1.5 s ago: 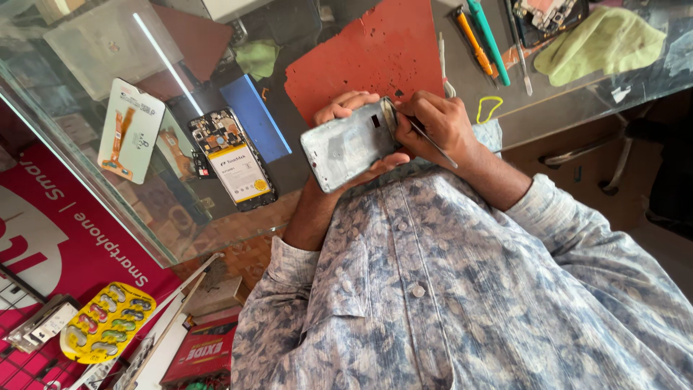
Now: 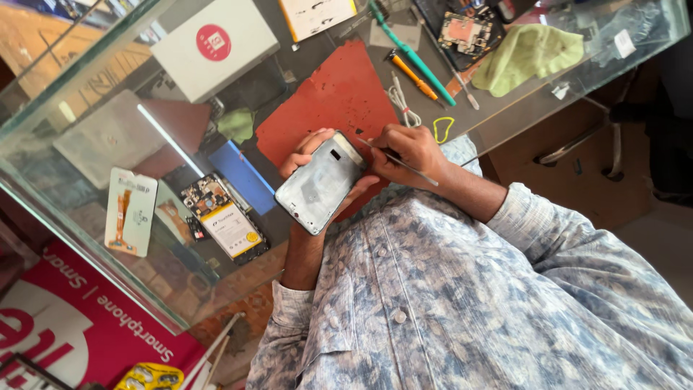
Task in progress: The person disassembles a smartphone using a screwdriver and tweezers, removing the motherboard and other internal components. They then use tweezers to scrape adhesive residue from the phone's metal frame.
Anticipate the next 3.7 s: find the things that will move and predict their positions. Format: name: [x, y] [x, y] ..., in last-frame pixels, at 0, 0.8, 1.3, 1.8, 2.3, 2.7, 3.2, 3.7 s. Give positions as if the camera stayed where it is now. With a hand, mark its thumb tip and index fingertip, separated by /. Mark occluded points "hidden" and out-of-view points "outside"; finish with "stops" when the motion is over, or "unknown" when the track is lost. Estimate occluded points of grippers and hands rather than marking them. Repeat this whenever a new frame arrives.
silver metal phone frame: [321, 182] [330, 181] stops
metal tweezers: [403, 165] [411, 178] [412, 180] [407, 176] [411, 176] [400, 169] stops
left hand: [382, 179]/[331, 141] [379, 178]/[340, 144] [379, 175]/[328, 150] [381, 174]/[327, 158] [381, 176]/[334, 153] [380, 178]/[326, 156] [382, 178]/[331, 149] [380, 181]/[324, 160]
right hand: [376, 151]/[378, 147] [388, 166]/[386, 162] [391, 166]/[390, 165] [386, 164]/[382, 160] [385, 164]/[385, 160] [375, 158]/[373, 150] [378, 158]/[379, 155] [378, 157]/[381, 155]

